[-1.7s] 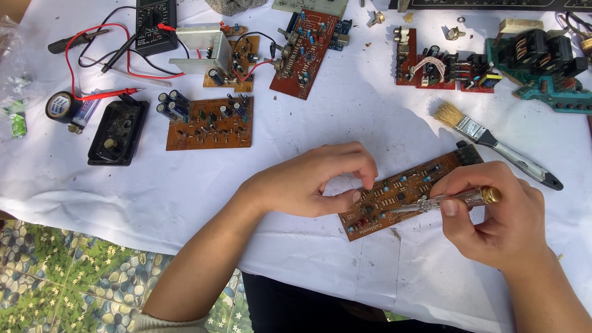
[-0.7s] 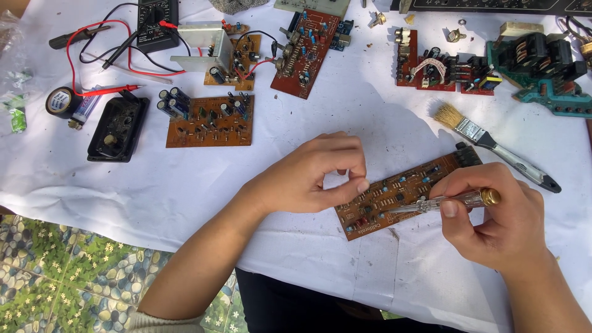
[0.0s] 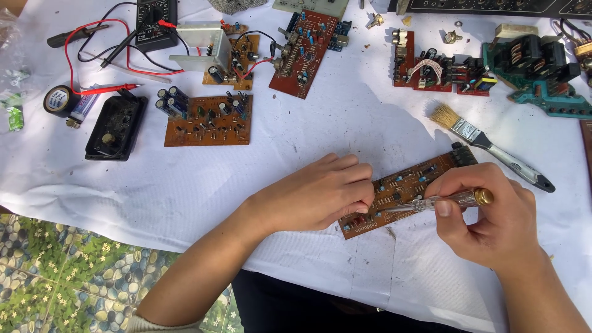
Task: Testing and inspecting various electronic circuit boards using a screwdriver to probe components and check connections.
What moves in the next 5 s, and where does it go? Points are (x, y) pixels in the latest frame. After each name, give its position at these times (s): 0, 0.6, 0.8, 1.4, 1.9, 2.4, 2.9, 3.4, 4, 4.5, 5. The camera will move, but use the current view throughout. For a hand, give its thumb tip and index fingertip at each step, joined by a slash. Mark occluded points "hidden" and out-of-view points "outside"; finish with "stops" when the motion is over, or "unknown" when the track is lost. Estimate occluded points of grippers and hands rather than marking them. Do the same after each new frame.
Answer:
left hand: (368, 209)/(358, 207) (362, 172)/(334, 179) (356, 161)/(358, 117) (348, 208)/(345, 214) (349, 197)/(358, 213) (354, 202)/(353, 216) (356, 201)/(353, 214) (347, 206)/(349, 206) (364, 199)/(354, 199) (351, 204)/(351, 211) (367, 210)/(358, 215)

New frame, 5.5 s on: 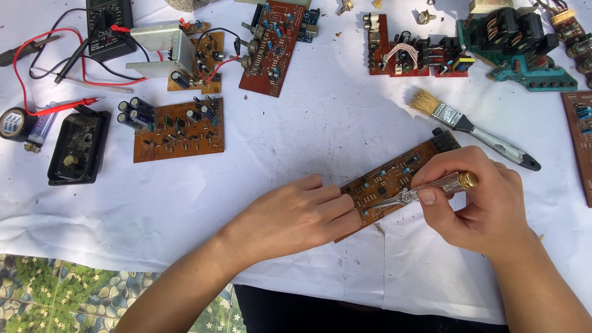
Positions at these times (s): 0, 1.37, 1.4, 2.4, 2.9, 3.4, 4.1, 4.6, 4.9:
clear tester screwdriver with brass cap: (422, 193) (467, 212) (446, 212) (376, 212) stops
left hand: (351, 213)/(348, 219) (338, 204)/(336, 208) (338, 204)/(336, 208) (333, 203)/(332, 209) stops
right hand: (423, 183)/(428, 175) (425, 192)/(429, 186) (405, 190)/(410, 186) (354, 205)/(359, 206) (359, 207)/(358, 211) (355, 208)/(356, 212) (352, 210)/(350, 208) (359, 206)/(354, 210) (357, 209)/(354, 213)

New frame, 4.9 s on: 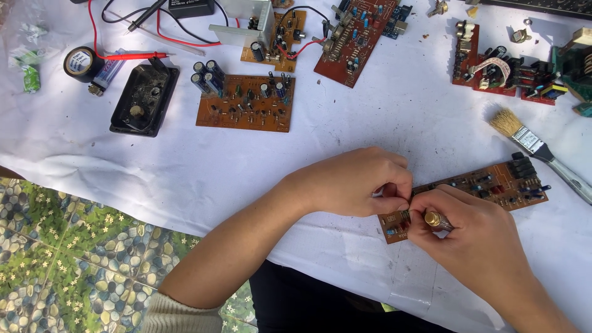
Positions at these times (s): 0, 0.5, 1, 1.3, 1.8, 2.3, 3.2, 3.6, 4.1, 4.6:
clear tester screwdriver with brass cap: (440, 222) (447, 222) (442, 224) (453, 229) (437, 227) (438, 226) (439, 225) stops

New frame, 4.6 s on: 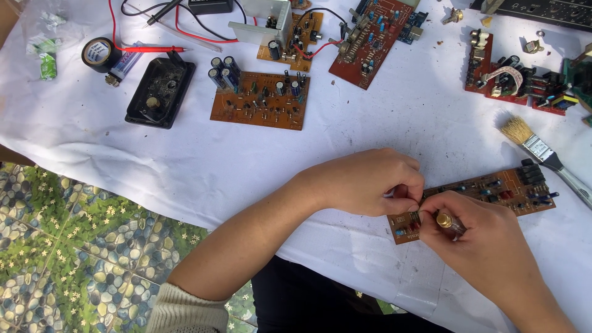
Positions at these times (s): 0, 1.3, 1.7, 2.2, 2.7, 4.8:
clear tester screwdriver with brass cap: (451, 224) (497, 223) (535, 233) outside (588, 239) (591, 229)
left hand: (410, 206)/(409, 212) (414, 209)/(407, 214) (412, 213)/(418, 217) (417, 214)/(428, 224) (415, 207)/(420, 214) unknown
right hand: (429, 220)/(427, 220) (460, 209)/(453, 207) (510, 199)/(506, 227) outside outside/(578, 220) outside

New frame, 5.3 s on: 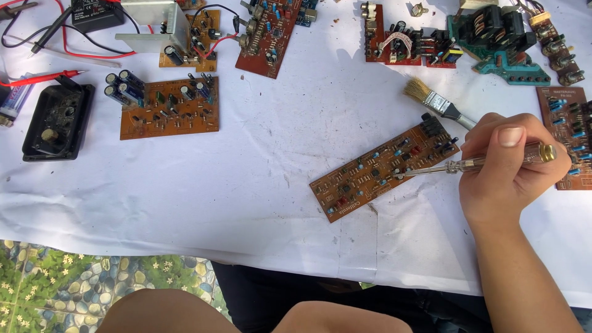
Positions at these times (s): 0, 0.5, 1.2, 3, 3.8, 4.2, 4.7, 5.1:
clear tester screwdriver with brass cap: (473, 164) (474, 166) (470, 158) hidden (402, 194) (395, 192) (391, 200) (382, 199)
right hand: (509, 124)/(483, 156) (510, 126)/(488, 160) (547, 158)/(486, 147) (357, 284)/(389, 222) (371, 156)/(355, 145) (347, 163)/(341, 157) (358, 168)/(339, 165) (347, 174)/(333, 169)

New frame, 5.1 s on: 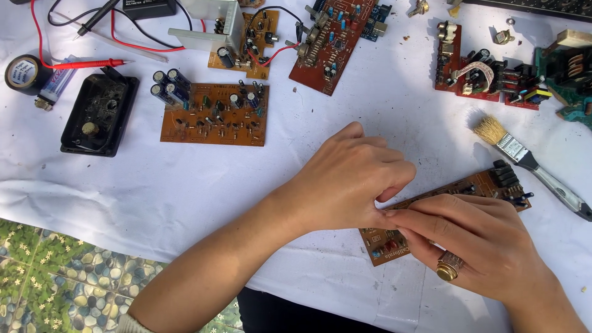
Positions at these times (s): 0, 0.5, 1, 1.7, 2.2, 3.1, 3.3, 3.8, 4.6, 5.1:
clear tester screwdriver with brass cap: (451, 263) (421, 252) (414, 246) (397, 242) (404, 245) (417, 247) (409, 241) (402, 237) (437, 234) (424, 242)
left hand: (402, 219)/(380, 194) (393, 215)/(374, 194) (393, 210)/(371, 191) (379, 185)/(370, 184) (381, 195)/(375, 186) (377, 183)/(372, 183) (376, 171)/(371, 182) (381, 175)/(377, 185) (393, 200)/(382, 182) (383, 179)/(378, 184)
right hand: (407, 221)/(394, 214) (388, 216)/(386, 215) (395, 207)/(387, 214) (386, 203)/(385, 217) (391, 206)/(392, 216) (384, 206)/(387, 213) (385, 205)/(386, 216) (395, 206)/(393, 217) (407, 201)/(407, 209) (389, 207)/(392, 215)

